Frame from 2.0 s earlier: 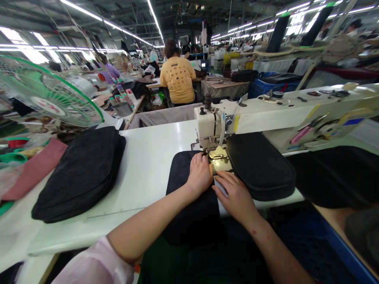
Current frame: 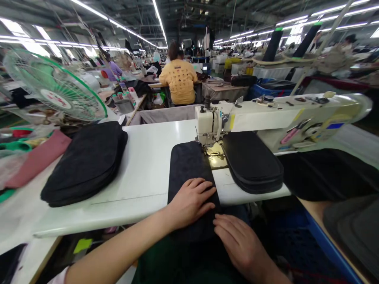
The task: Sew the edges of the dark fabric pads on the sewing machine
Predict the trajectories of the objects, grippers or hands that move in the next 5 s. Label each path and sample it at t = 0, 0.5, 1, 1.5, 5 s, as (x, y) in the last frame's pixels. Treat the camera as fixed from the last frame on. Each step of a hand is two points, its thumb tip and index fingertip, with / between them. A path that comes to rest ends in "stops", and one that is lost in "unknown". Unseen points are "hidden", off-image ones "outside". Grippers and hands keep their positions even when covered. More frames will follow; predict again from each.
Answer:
dark fabric pad with rounded corners: (191, 188) (190, 162) (186, 148) (184, 140) (179, 140)
left hand: (214, 203)/(217, 190) (205, 172)/(210, 164) (200, 161)/(205, 163) (196, 161)/(205, 162) (182, 162)/(182, 166)
right hand: (228, 232)/(213, 230) (215, 187)/(204, 188) (207, 171)/(201, 172) (205, 167)/(200, 163) unknown

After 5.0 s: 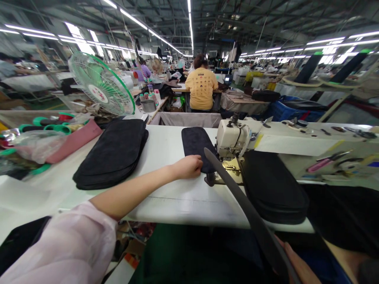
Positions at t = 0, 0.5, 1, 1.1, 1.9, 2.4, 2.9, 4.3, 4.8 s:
thin gray stiffener sheet: hidden hidden (230, 216) (223, 217) (217, 208) (210, 184) hidden hidden hidden
left hand: (197, 170)/(197, 174) (197, 162)/(197, 163) (198, 162)/(201, 164) (198, 165)/(201, 168) (199, 167)/(201, 172) (201, 168)/(205, 172) (203, 169)/(205, 174) (206, 159)/(215, 157) (205, 164)/(212, 159)

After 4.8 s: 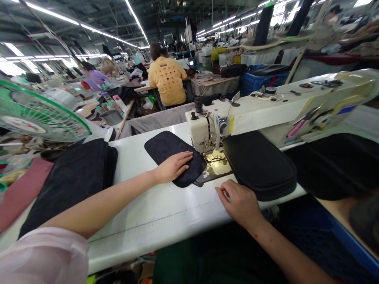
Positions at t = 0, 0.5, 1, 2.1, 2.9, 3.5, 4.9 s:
dark fabric pad with rounded corners: (174, 157) (173, 156) (173, 157) (161, 182) (161, 169) (158, 187) (196, 200)
left hand: (188, 167)/(195, 158) (193, 178)/(205, 170) (194, 180)/(206, 171) (211, 176)/(209, 170) (199, 170)/(208, 167) (201, 172)/(209, 167) (203, 170)/(202, 162)
right hand: (219, 187)/(224, 196) (219, 187)/(224, 196) (219, 187)/(224, 196) (221, 188)/(226, 196) (221, 188)/(225, 197) (220, 188)/(225, 197) (212, 184)/(206, 177)

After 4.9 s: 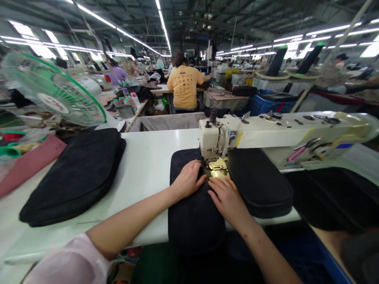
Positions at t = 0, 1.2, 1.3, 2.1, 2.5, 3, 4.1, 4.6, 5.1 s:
dark fabric pad with rounded corners: (194, 201) (74, 164) (66, 172) (44, 179) stops
dark gray foam pad: (259, 177) (259, 177) (259, 177) (259, 177) (259, 177) (259, 177) (259, 172) (251, 198) (175, 235)
left hand: (205, 174)/(205, 166) (75, 142)/(71, 148) (69, 147)/(61, 149) (88, 202)/(111, 175) (72, 205)/(104, 176) (35, 207)/(70, 186) (108, 178)/(108, 161) (199, 200)/(205, 198) (170, 191)/(172, 182)
right hand: (211, 188)/(206, 182) (203, 210)/(200, 200) (202, 211)/(201, 202) (203, 216)/(201, 206) (201, 215)/(201, 200) (201, 215)/(201, 201) (244, 195)/(243, 186) (233, 241)/(223, 229) outside

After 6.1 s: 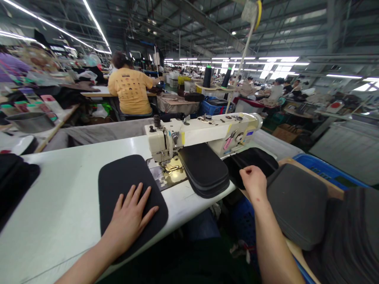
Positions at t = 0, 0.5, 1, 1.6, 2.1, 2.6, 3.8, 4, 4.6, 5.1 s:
dark gray foam pad: (131, 201) (129, 209) (129, 209) hidden hidden hidden hidden hidden hidden hidden
black suede-like fabric piece: (251, 165) (199, 249) (134, 244) (129, 205) (127, 205) (127, 207) (127, 207) (127, 207) (117, 215) (117, 214)
left hand: (152, 206)/(149, 188) (179, 195)/(212, 219) (114, 173)/(114, 169) (125, 168)/(118, 168) (124, 170)/(119, 170) (118, 171)/(118, 168) (116, 172)/(116, 169) stops
right hand: (244, 170)/(242, 173) (229, 270)/(231, 278) unknown

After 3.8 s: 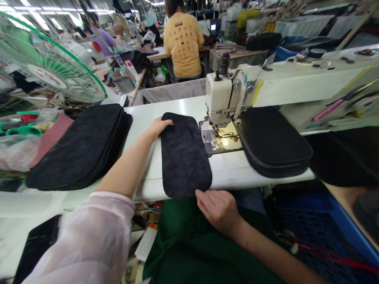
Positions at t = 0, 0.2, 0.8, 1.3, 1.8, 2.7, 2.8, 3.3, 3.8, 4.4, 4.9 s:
black suede-like fabric piece: (185, 155) (186, 155) (181, 160) (181, 159) (184, 164) (201, 184) (200, 184) (202, 181) (203, 169) (197, 138) (195, 131)
left hand: (173, 125)/(173, 122) (174, 125)/(173, 123) (173, 125)/(170, 123) (173, 124)/(172, 123) (179, 127)/(188, 119) (204, 142)/(212, 133) (204, 141)/(212, 133) (205, 139)/(212, 131) (221, 176)/(229, 167) (212, 144)/(218, 141) (208, 158)/(218, 158)
right hand: (199, 196)/(196, 194) (200, 197)/(196, 191) (208, 192)/(196, 189) (207, 192)/(197, 189) (215, 199)/(203, 195) (225, 222)/(220, 222) (225, 221)/(220, 222) (239, 223)/(224, 219) (237, 209)/(222, 204) (218, 161)/(213, 164) (216, 164)/(211, 157)

